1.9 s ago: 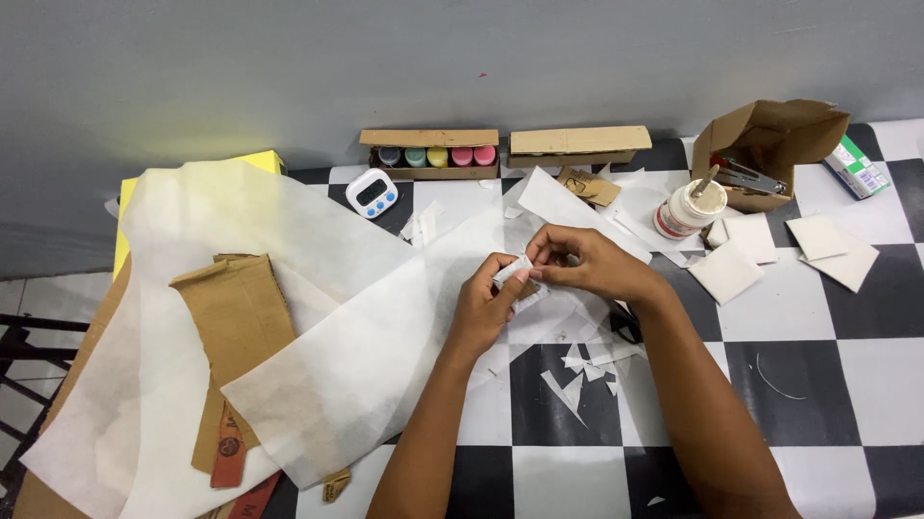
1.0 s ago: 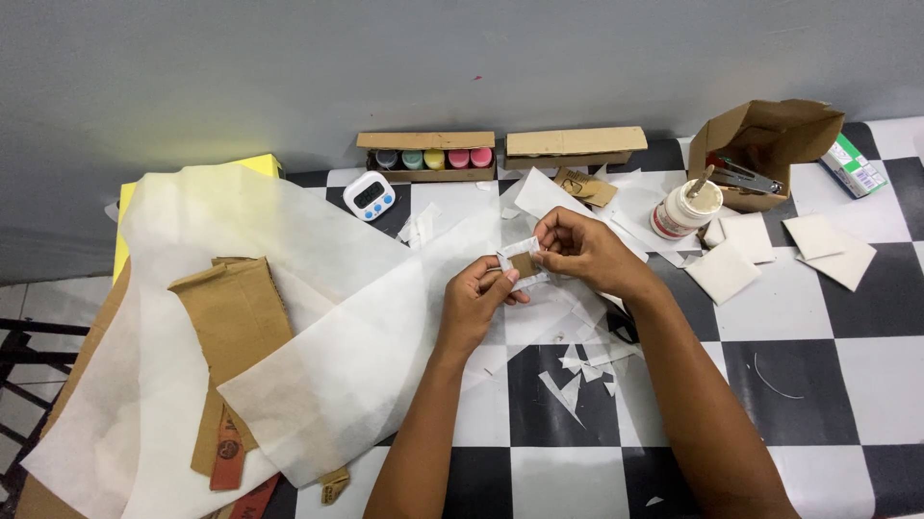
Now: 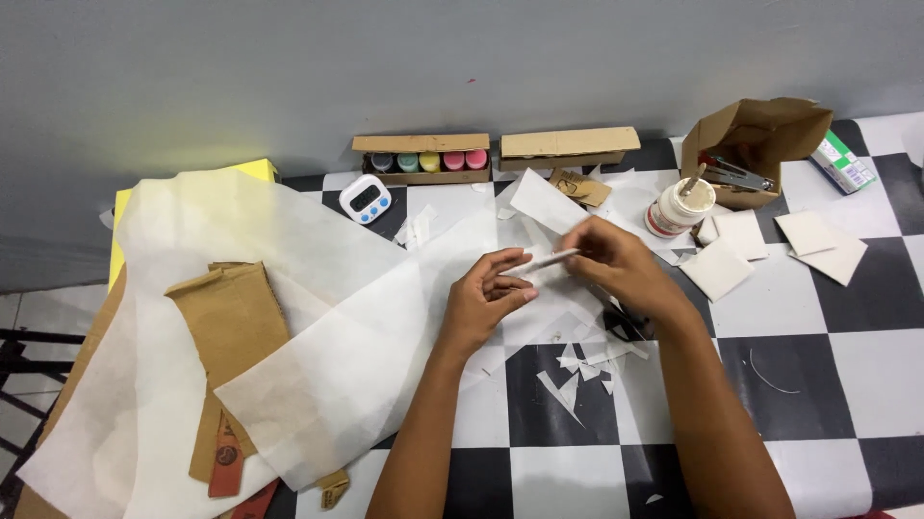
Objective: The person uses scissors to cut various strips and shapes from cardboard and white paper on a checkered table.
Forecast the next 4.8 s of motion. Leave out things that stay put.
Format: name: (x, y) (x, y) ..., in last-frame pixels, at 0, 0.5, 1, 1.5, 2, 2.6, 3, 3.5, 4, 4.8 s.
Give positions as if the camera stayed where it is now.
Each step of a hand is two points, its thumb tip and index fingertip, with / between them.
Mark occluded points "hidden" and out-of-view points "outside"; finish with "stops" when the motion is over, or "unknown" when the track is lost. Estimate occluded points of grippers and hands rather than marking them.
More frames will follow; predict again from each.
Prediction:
small square wrapped in white paper: (543, 262) (649, 271) (608, 252) (597, 258) (595, 262) (593, 263) (608, 256) (618, 248) (618, 251) (593, 281)
folded brown cardboard with red printed stripe: (237, 355) (237, 355) (237, 355) (244, 365) (368, 320) (422, 343) (443, 299) (455, 252) (411, 258) (423, 258)
long translucent white paper sheet: (372, 347) (372, 347) (393, 359) (404, 361) (437, 393) (597, 400) stops
left hand: (538, 296)/(522, 251) (498, 260)/(519, 272) (531, 289)/(531, 268) (295, 327)/(207, 327) (372, 322)/(286, 266) (426, 325)/(400, 320) (426, 285)/(404, 258) (432, 247)/(403, 238) (357, 259)/(374, 250) (429, 297)/(404, 275)
right hand: (564, 264)/(561, 248) (661, 283)/(673, 274) (616, 261)/(625, 255) (608, 267)/(616, 258) (611, 270)/(617, 261) (611, 272)/(617, 261) (619, 267)/(626, 261) (634, 257)/(641, 253) (633, 260)/(642, 256) (616, 282)/(604, 283)

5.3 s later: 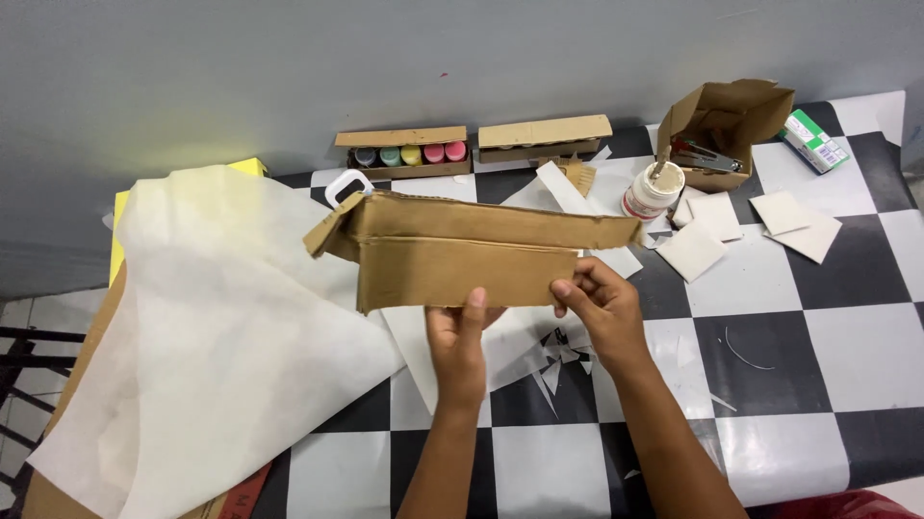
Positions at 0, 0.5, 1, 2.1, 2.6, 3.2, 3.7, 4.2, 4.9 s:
folded brown cardboard with red printed stripe: (465, 251) (421, 272) (472, 276) (390, 249) (405, 271) (422, 262) (432, 261) (456, 263) (464, 271)
black-handled scissors: hidden hidden hidden (596, 303) (600, 304) (641, 379) (569, 408) (549, 379) (546, 376)
left hand: (475, 295)/(456, 267) (376, 300)/(290, 269) (414, 306)/(394, 264) (409, 270)/(382, 248) (414, 277)/(374, 251) (428, 281)/(403, 258) (438, 280)/(404, 253) (468, 293)/(440, 264) (485, 313)/(461, 279)
right hand: (560, 284)/(558, 278) (591, 296)/(580, 303) (575, 308)/(577, 302) (596, 321)/(606, 309) (606, 330)/(612, 300) (642, 413)/(620, 378) (578, 442)/(563, 426) (552, 413)/(551, 386) (541, 407)/(515, 369)

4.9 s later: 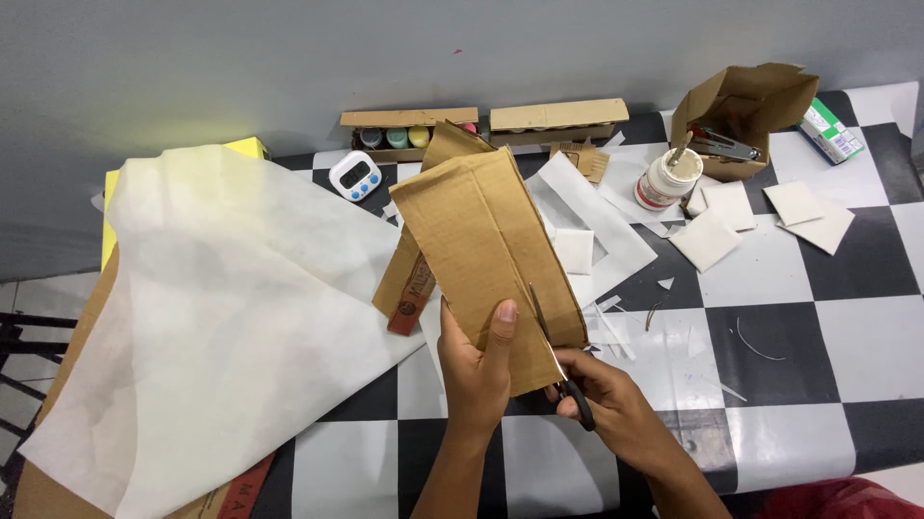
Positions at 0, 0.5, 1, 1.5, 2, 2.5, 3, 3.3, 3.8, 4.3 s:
folded brown cardboard with red printed stripe: (484, 262) (479, 261) (482, 266) (478, 268) (480, 278) (486, 283) (502, 287) (505, 285) (504, 294) (507, 297)
left hand: (508, 306)/(479, 270) (503, 310)/(477, 277) (502, 312)/(492, 285) (481, 270)/(476, 252) (488, 283)/(481, 264) (494, 295)/(487, 275) (505, 304)/(494, 277) (500, 259)/(501, 261) (501, 279)/(501, 268) (506, 297)/(510, 295)
right hand: (561, 403)/(530, 363) (547, 401)/(524, 370) (539, 399)/(522, 357) (530, 407)/(517, 364) (530, 407)/(517, 366) (529, 400)/(517, 368) (533, 398)/(521, 366) (535, 400)/(521, 362) (538, 408)/(525, 366) (536, 408)/(525, 365)

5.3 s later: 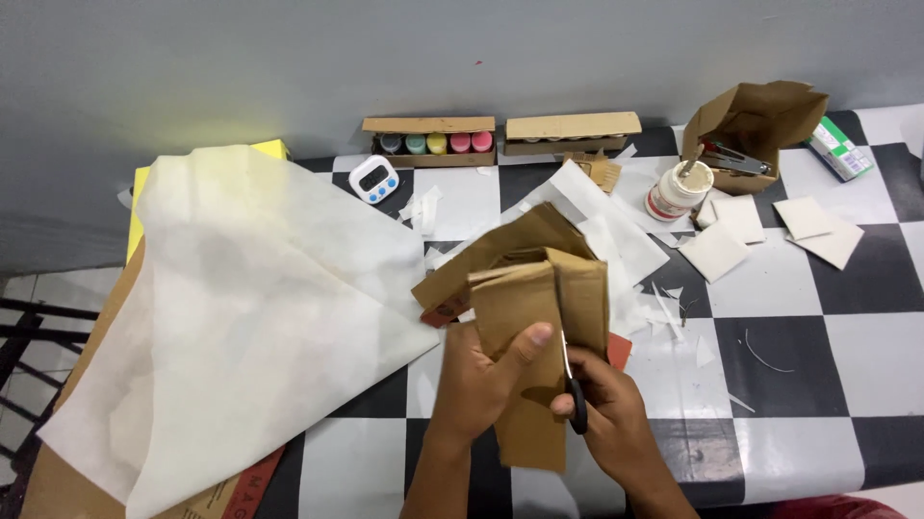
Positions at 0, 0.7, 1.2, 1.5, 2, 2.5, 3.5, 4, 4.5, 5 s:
folded brown cardboard with red printed stripe: (534, 296) (531, 295) (517, 278) (516, 282) (543, 269) (529, 239) (576, 229) (580, 251) (857, 291) (833, 295)
plain rectangular cardboard strip: hidden hidden (498, 408) (488, 417) (497, 440) (430, 376) (534, 386) (551, 424) (467, 377) (498, 298)
black-handled scissors: (569, 371) (567, 369) (562, 368) (560, 380) (567, 379) (663, 303) (646, 296) (651, 300) (895, 360) (854, 332)
left hand: (543, 325)/(542, 331) (535, 343)/(542, 329) (520, 362)/(521, 372) (515, 373)/(515, 387) (534, 408)/(522, 419) (435, 326)/(428, 312) (538, 365)/(526, 378) (563, 402)/(542, 419) (460, 359)/(468, 321) (495, 269)/(494, 255)
right hand: (556, 398)/(542, 358) (559, 410)/(542, 369) (560, 411)/(539, 374) (584, 439)/(529, 391) (589, 440)/(572, 422) (611, 308)/(640, 285) (615, 333)/(603, 266) (593, 315)/(617, 290) (851, 330)/(904, 315) (780, 326)/(832, 293)

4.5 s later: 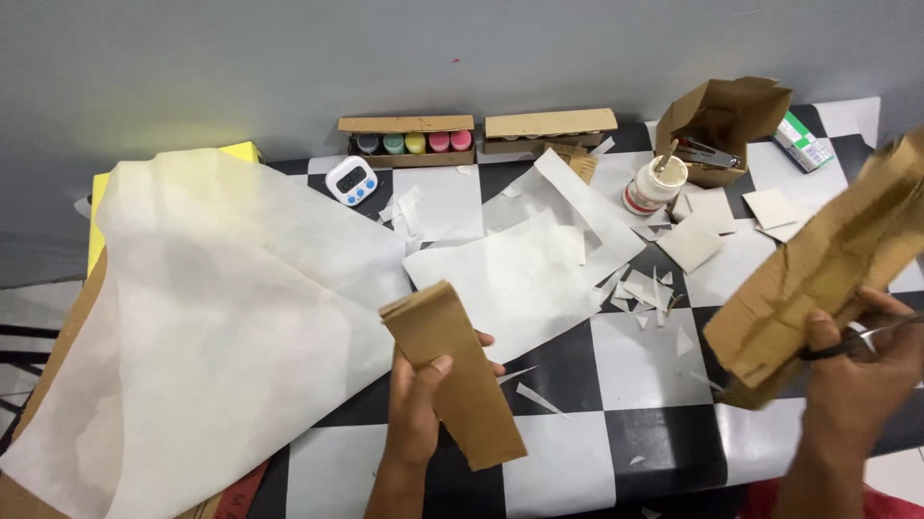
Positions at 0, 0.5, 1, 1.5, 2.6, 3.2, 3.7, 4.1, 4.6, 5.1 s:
folded brown cardboard with red printed stripe: (823, 274) (802, 284) stops
plain rectangular cardboard strip: (456, 375) (484, 294) (480, 214) (466, 216) (376, 136) (352, 120) (357, 120) (360, 123) (357, 123) (373, 127)
black-handled scissors: (859, 337) (822, 313) (599, 211) (605, 210) (530, 183) (513, 177) (514, 171) (516, 169) (512, 167) (522, 161)
left hand: (448, 357)/(455, 318) (480, 265)/(478, 251) (504, 234)/(489, 217) (488, 230)/(483, 221) (467, 134)/(457, 130) (463, 122)/(449, 113) (466, 120)/(453, 110) (468, 120)/(460, 111) (467, 123)/(457, 113) (479, 130)/(468, 112)
right hand: (819, 311)/(866, 294) (754, 310)/(801, 276) (544, 235)/(567, 204) (556, 232)/(569, 209) (494, 236)/(493, 189) (485, 236)/(483, 188) (482, 228)/(481, 185) (481, 221)/(482, 182) (480, 212)/(487, 180) (485, 203)/(496, 174)

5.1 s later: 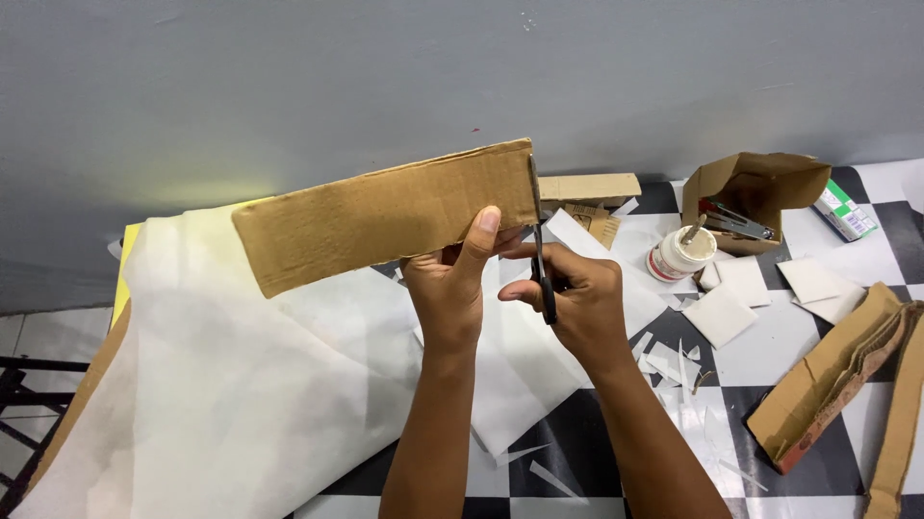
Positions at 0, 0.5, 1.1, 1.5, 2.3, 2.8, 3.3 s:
small square wrapped in white paper: hidden hidden hidden (582, 309) (582, 309) (582, 309) (737, 315)
plain rectangular cardboard strip: (387, 215) (418, 229) (442, 345) (411, 353) (380, 309) (404, 312) (407, 309)
black-handled scissors: (539, 248) (567, 255) (584, 356) (706, 411) (715, 412) stops
left hand: (495, 220)/(484, 199) (517, 234)/(503, 215) (516, 353)/(512, 344) (479, 353)/(488, 336) (413, 362)/(410, 338) (430, 354)/(432, 344) (461, 355)/(452, 341)
right hand: (499, 287)/(512, 256) (520, 296)/(540, 269) (543, 380)/(556, 361) (666, 424)/(720, 446) (697, 439)/(718, 420) (606, 349)/(606, 328) (732, 318)/(751, 301)

